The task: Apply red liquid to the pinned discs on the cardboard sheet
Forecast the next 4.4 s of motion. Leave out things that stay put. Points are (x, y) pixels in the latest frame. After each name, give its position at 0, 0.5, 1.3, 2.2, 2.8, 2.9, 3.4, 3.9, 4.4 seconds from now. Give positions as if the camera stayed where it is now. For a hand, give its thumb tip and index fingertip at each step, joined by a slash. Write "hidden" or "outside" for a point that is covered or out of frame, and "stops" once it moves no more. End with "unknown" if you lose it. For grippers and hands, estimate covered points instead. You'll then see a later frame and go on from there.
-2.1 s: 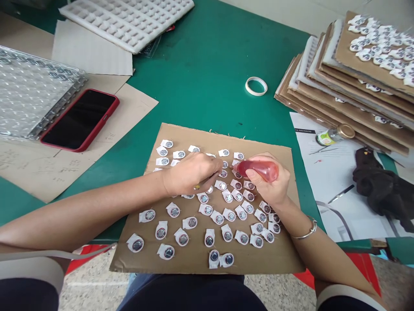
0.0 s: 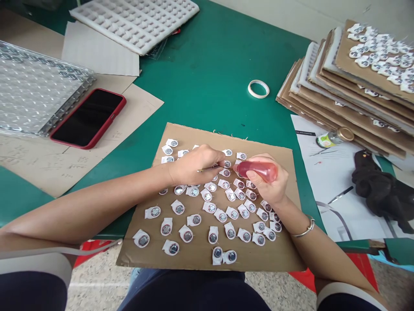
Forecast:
squeeze bottle of red liquid: (257, 171) (299, 142) (283, 122) (257, 137) (250, 139) (250, 139) (251, 137) (252, 136) (255, 136)
thin metal pick tool: (210, 168) (210, 156) (213, 161) (226, 182) (225, 188) stops
left hand: (218, 168)/(221, 172) (224, 157)/(226, 158) (222, 159)/(226, 160) (225, 166)/(226, 171) stops
right hand: (247, 172)/(250, 162) (301, 136)/(286, 137) (290, 111)/(278, 117) (248, 133)/(249, 134) (239, 138)/(244, 139) (239, 138)/(244, 139) (240, 136)/(244, 138) (241, 134)/(245, 136) (243, 134)/(249, 137)

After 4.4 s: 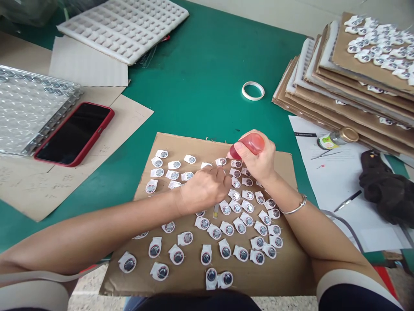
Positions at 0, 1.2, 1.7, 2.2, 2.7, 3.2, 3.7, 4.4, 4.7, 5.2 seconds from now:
squeeze bottle of red liquid: (248, 146) (258, 156) (255, 156) (255, 158) (254, 160) (259, 161) (255, 160) (252, 162) stops
thin metal pick tool: (217, 200) (205, 177) (206, 177) (206, 177) (205, 177) (205, 176) (205, 175) (204, 167) stops
left hand: (218, 179)/(220, 183) (212, 173)/(217, 176) (211, 173)/(215, 177) (214, 172)/(215, 177) (214, 172)/(216, 176) (214, 171)/(217, 175) (214, 171)/(217, 175) (214, 167)/(217, 170) stops
right hand: (234, 144)/(241, 146) (248, 154)/(252, 151) (243, 155)/(248, 150) (241, 158)/(247, 153) (241, 160)/(247, 155) (248, 159)/(252, 155) (243, 159)/(248, 154) (241, 161)/(245, 156) stops

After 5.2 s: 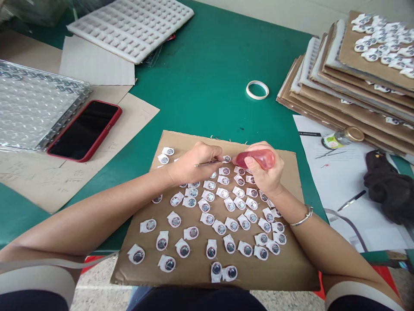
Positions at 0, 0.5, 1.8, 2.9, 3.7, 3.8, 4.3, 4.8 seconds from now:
squeeze bottle of red liquid: (256, 159) (266, 157) (259, 139) (229, 153) (230, 151) (230, 150) (233, 149) (235, 150)
thin metal pick tool: (209, 163) (209, 162) (189, 179) (203, 208) (203, 206) stops
left hand: (222, 164)/(222, 166) (220, 164)/(222, 166) (201, 174)/(206, 174) (206, 185)/(207, 190) (206, 185)/(207, 189) (206, 185)/(207, 189) stops
right hand: (244, 159)/(249, 153) (258, 154)/(258, 150) (259, 131)/(253, 132) (217, 153)/(222, 150) (217, 152)/(223, 149) (217, 151)/(223, 149) (219, 147)/(227, 148) (220, 151)/(229, 148)

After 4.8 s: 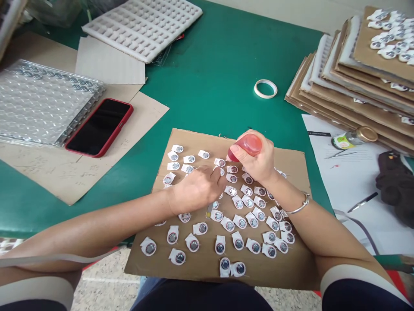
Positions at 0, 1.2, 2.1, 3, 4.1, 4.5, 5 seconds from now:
squeeze bottle of red liquid: (245, 148) (257, 160) (254, 163) (253, 163) (251, 163) (249, 164) (255, 161)
thin metal pick tool: (211, 200) (203, 184) (202, 184) (200, 176) (199, 170) stops
left hand: (212, 180)/(216, 185) (214, 174)/(215, 180) (213, 173)/(214, 180) (212, 171)/(215, 174) (212, 169)/(213, 171) stops
right hand: (230, 148)/(239, 146) (247, 159)/(250, 154) (242, 165)/(247, 157) (243, 164)/(246, 158) (241, 164)/(244, 158) (239, 165)/(242, 158) (248, 160)/(249, 155)

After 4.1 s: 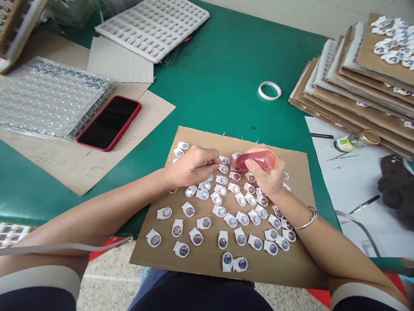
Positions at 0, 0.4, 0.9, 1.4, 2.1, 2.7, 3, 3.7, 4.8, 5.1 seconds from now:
squeeze bottle of red liquid: (256, 161) (253, 161) (260, 158) (271, 148) (260, 156) (253, 157) (250, 158) (249, 158) (250, 156) (251, 155)
thin metal pick tool: (204, 166) (205, 165) (206, 163) (202, 180) (205, 185) (213, 210) stops
left hand: (216, 166)/(218, 168) (215, 165)/(218, 168) (216, 164)/(218, 166) (216, 176)/(219, 178) (217, 179)/(220, 183) (218, 189)/(218, 193) stops
right hand: (246, 161)/(248, 155) (244, 162)/(247, 155) (253, 157)/(253, 152) (268, 140)/(263, 140) (254, 154)/(251, 150) (243, 156)/(244, 153) (239, 159)/(239, 155) (238, 157)/(239, 156) (239, 155)/(241, 153) (240, 154)/(242, 153)

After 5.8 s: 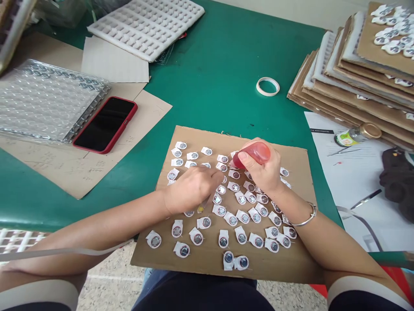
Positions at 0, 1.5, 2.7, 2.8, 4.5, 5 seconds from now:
squeeze bottle of red liquid: (252, 155) (254, 161) (252, 165) (252, 165) hidden hidden
thin metal pick tool: (207, 197) (203, 184) (201, 178) (202, 178) (112, 187) (120, 195)
left hand: (210, 183)/(212, 189) (215, 180)/(216, 185) (213, 176)/(216, 180) (213, 176)/(216, 180) (150, 181)/(145, 180) (151, 189)/(145, 188)
right hand: (239, 154)/(243, 154) (240, 160)/(246, 157) (240, 164)/(244, 160) (239, 164)/(244, 160) unknown

